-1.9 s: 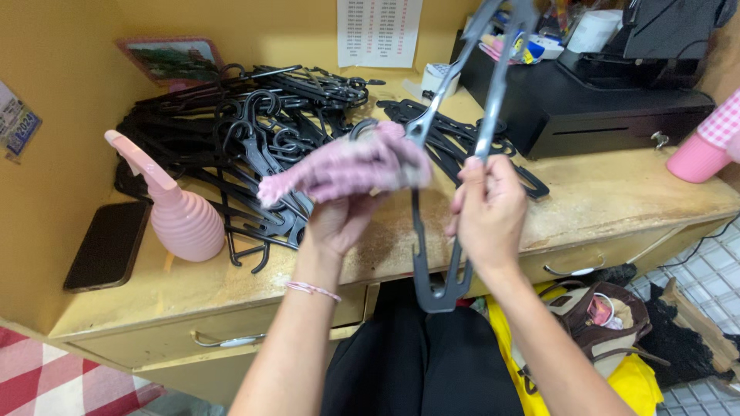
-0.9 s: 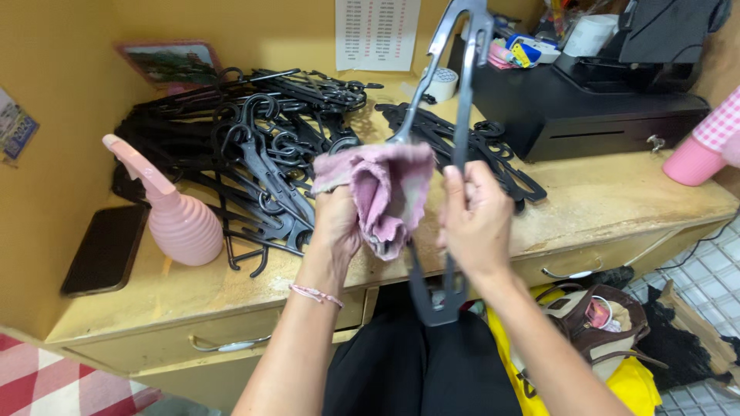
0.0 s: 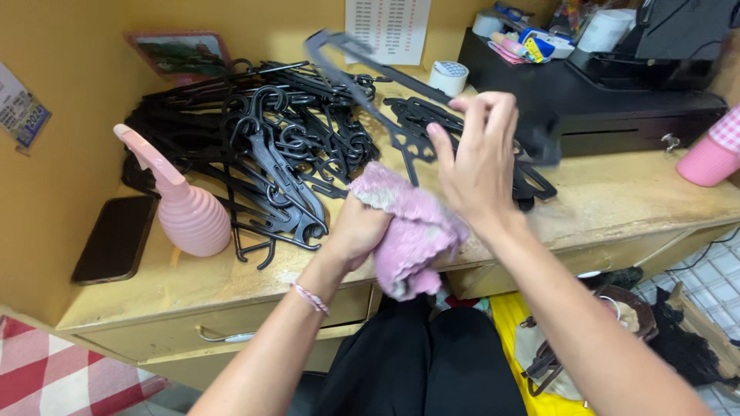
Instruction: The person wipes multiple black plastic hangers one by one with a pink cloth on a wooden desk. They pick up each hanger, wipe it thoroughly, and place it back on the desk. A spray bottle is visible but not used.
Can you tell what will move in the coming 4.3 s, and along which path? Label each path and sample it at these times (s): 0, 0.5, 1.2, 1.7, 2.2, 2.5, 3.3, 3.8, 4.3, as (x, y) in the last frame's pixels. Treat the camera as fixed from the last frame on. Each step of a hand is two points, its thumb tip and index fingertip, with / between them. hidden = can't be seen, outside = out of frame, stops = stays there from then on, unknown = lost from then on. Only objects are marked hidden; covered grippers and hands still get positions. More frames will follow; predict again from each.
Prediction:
pink cloth with grey spots: (410, 231) (419, 277) (372, 185) (393, 179) (403, 178) (387, 198) (359, 204) (406, 212) (396, 219)
black hanger with heart cutouts: (425, 116) (432, 163) (453, 151) (451, 159) (474, 142) (459, 106) (431, 160) (430, 164) (430, 170)
left hand: (403, 195)/(406, 185) (417, 238)/(429, 226) (354, 176)/(361, 161) (394, 157)/(396, 147) (387, 149)/(393, 146) (378, 167)/(388, 164) (387, 187)/(396, 180) (398, 179)/(409, 177) (393, 187)/(400, 196)
right hand: (435, 128)/(459, 110) (415, 178)/(432, 174) (433, 168)/(435, 184) (422, 167)/(421, 161) (455, 153)/(442, 163) (453, 140)/(442, 147) (427, 184)/(427, 188) (438, 185)/(447, 192) (427, 199)/(421, 185)

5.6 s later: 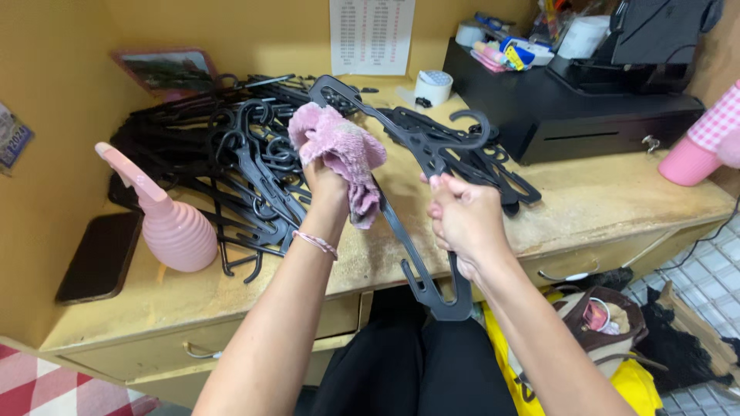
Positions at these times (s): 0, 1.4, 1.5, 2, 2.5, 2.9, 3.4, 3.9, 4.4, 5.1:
pink cloth with grey spots: (341, 156) (317, 181) (329, 180) (353, 180) (347, 189) (341, 191) (341, 200) (429, 220) (426, 245) (408, 241)
black hanger with heart cutouts: (410, 191) (472, 158) (478, 153) (457, 157) (449, 169) (456, 169) (465, 103) (485, 91) (466, 108) (434, 124)
left hand: (325, 134)/(328, 123) (332, 149)/(339, 151) (346, 160)/(351, 165) (333, 142)/(344, 149) (330, 153)/(330, 162) (319, 151)/(335, 160) (345, 174)/(364, 175) (409, 174)/(420, 176) (414, 203)/(423, 205) (403, 201)/(408, 206)
right hand: (432, 179)/(419, 178) (510, 134)/(498, 144) (512, 124)/(503, 134) (487, 129)/(480, 139) (474, 145)/(467, 155) (488, 141)/(476, 155) (504, 102)/(487, 115) (504, 109)/(481, 119) (494, 111)/(475, 125) (454, 130)/(443, 142)

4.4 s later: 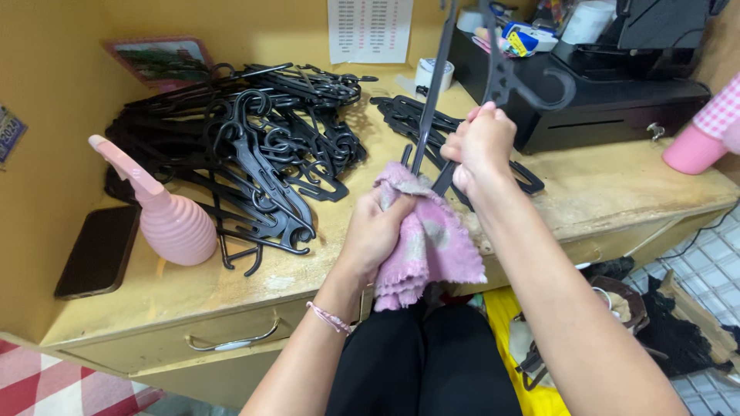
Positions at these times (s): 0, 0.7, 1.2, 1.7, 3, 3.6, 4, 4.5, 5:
pink cloth with grey spots: (425, 239) (407, 235) (367, 176) (371, 159) (352, 149) (334, 177) (340, 164) (387, 180) (415, 160)
black hanger with heart cutouts: (466, 98) (433, 115) (396, 165) (395, 167) (419, 169) (472, 134) (468, 138) (462, 134) (462, 134)
left hand: (413, 196)/(423, 198) (402, 194)/(407, 199) (357, 135)/(361, 148) (364, 119)/(368, 130) (335, 112)/(356, 119) (308, 136)/(335, 127) (300, 116)/(344, 109) (356, 142)/(374, 138) (384, 126)/(390, 101)
right hand: (495, 101)/(476, 116) (454, 122)/(443, 134) (419, 161)/(408, 179) (423, 153)/(413, 171) (457, 143)/(444, 168) (492, 120)/(489, 131) (486, 134)/(498, 130) (408, 120)/(394, 122) (426, 98)/(427, 84)

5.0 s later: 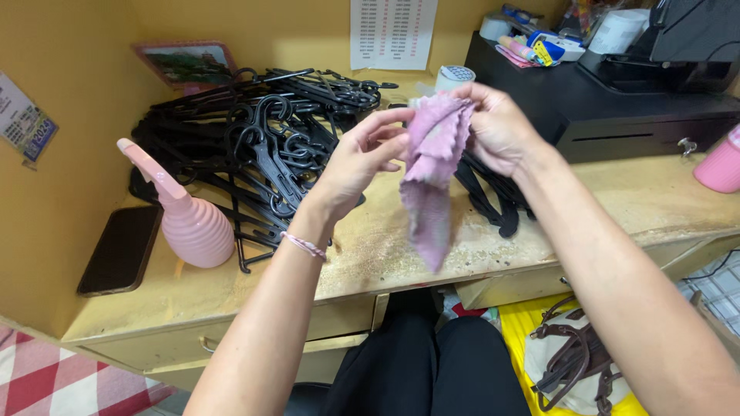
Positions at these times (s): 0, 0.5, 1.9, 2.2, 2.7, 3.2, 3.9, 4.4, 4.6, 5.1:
pink cloth with grey spots: (434, 173) (405, 196) (422, 229) (447, 228) (435, 226) (430, 209) (431, 145) (429, 145) (428, 142) (445, 148)
left hand: (404, 139)/(411, 113) (439, 142)/(400, 108) (432, 165)/(414, 154) (365, 138)/(363, 134) (366, 186)/(359, 187) (392, 203)/(383, 217) (342, 77)/(340, 64) (345, 98)/(348, 80) (341, 103)/(336, 82) (342, 139)/(336, 137)
right hand: (447, 111)/(449, 96) (441, 120)/(419, 129) (454, 161)/(434, 136) (520, 169)/(495, 170) (425, 214)/(429, 194) (471, 129)/(464, 136) (532, 59)/(529, 55) (511, 109)/(510, 69) (520, 105)/(518, 82) (545, 142)/(548, 127)

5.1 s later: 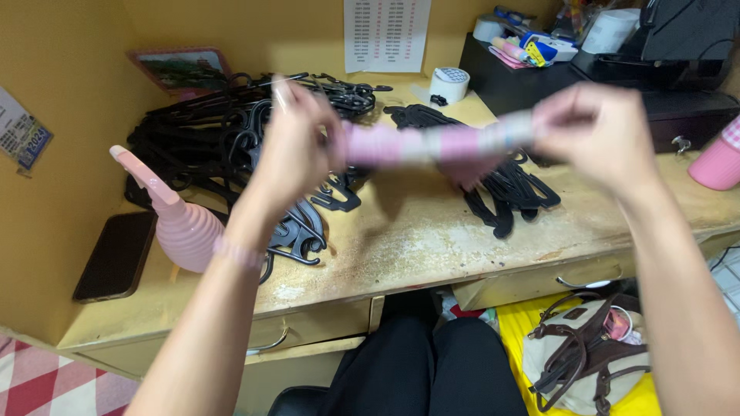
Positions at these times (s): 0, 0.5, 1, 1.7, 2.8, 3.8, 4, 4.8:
pink cloth with grey spots: (437, 146) (418, 237) (406, 223) stops
pink spray bottle: (183, 224) (183, 224) (183, 224) (183, 224) (273, 226) (324, 318) (336, 314) (198, 218)
left hand: (334, 140)/(328, 137) (344, 238)/(339, 223) (371, 195)/(365, 168) (346, 229)/(336, 231) (303, 192)/(311, 168) (351, 270)/(344, 254) (365, 266)/(361, 250) (201, 183)/(192, 162)
right hand: (536, 138)/(539, 122) (503, 232)/(504, 228) (432, 202)/(426, 179) (438, 237)/(443, 208) (465, 219)/(463, 212) (469, 215)/(465, 198) (468, 215)/(463, 199) (469, 226)/(498, 195)

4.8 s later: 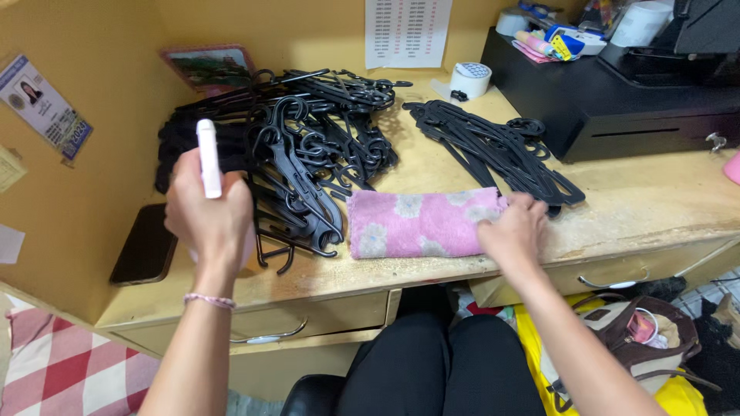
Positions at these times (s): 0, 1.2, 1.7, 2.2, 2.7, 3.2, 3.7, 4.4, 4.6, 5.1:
pink cloth with grey spots: (424, 224) (424, 225) (424, 225) (424, 225) (424, 225) (424, 225) (436, 225) (414, 207) (422, 201) (398, 133)
pink spray bottle: (220, 214) (210, 234) stops
black hanger with triangle cutouts: (291, 170) (296, 152) (309, 114) (340, 96) (361, 105) (455, 128) (490, 147) (437, 114) (434, 114) (437, 141)
black plastic hanger: hidden hidden (306, 142) (328, 120) (316, 118) (306, 146) (308, 162) stops
left hand: (224, 179)/(216, 159) (291, 231)/(285, 231) (350, 231)/(318, 194) (334, 160)/(320, 126) (315, 128)/(311, 122) (305, 173)/(297, 161) (409, 218)/(397, 217) (393, 198)/(421, 187) (430, 202)/(442, 197) (387, 137)/(393, 128)
right hand: (486, 225)/(516, 194) (337, 180)/(339, 176) (383, 122)/(383, 124) (429, 110)/(430, 110) (451, 120)/(449, 122) (562, 178)/(558, 177) (587, 202)/(567, 212) (477, 201)/(479, 213) (463, 206)/(482, 223) (452, 226)/(476, 252)

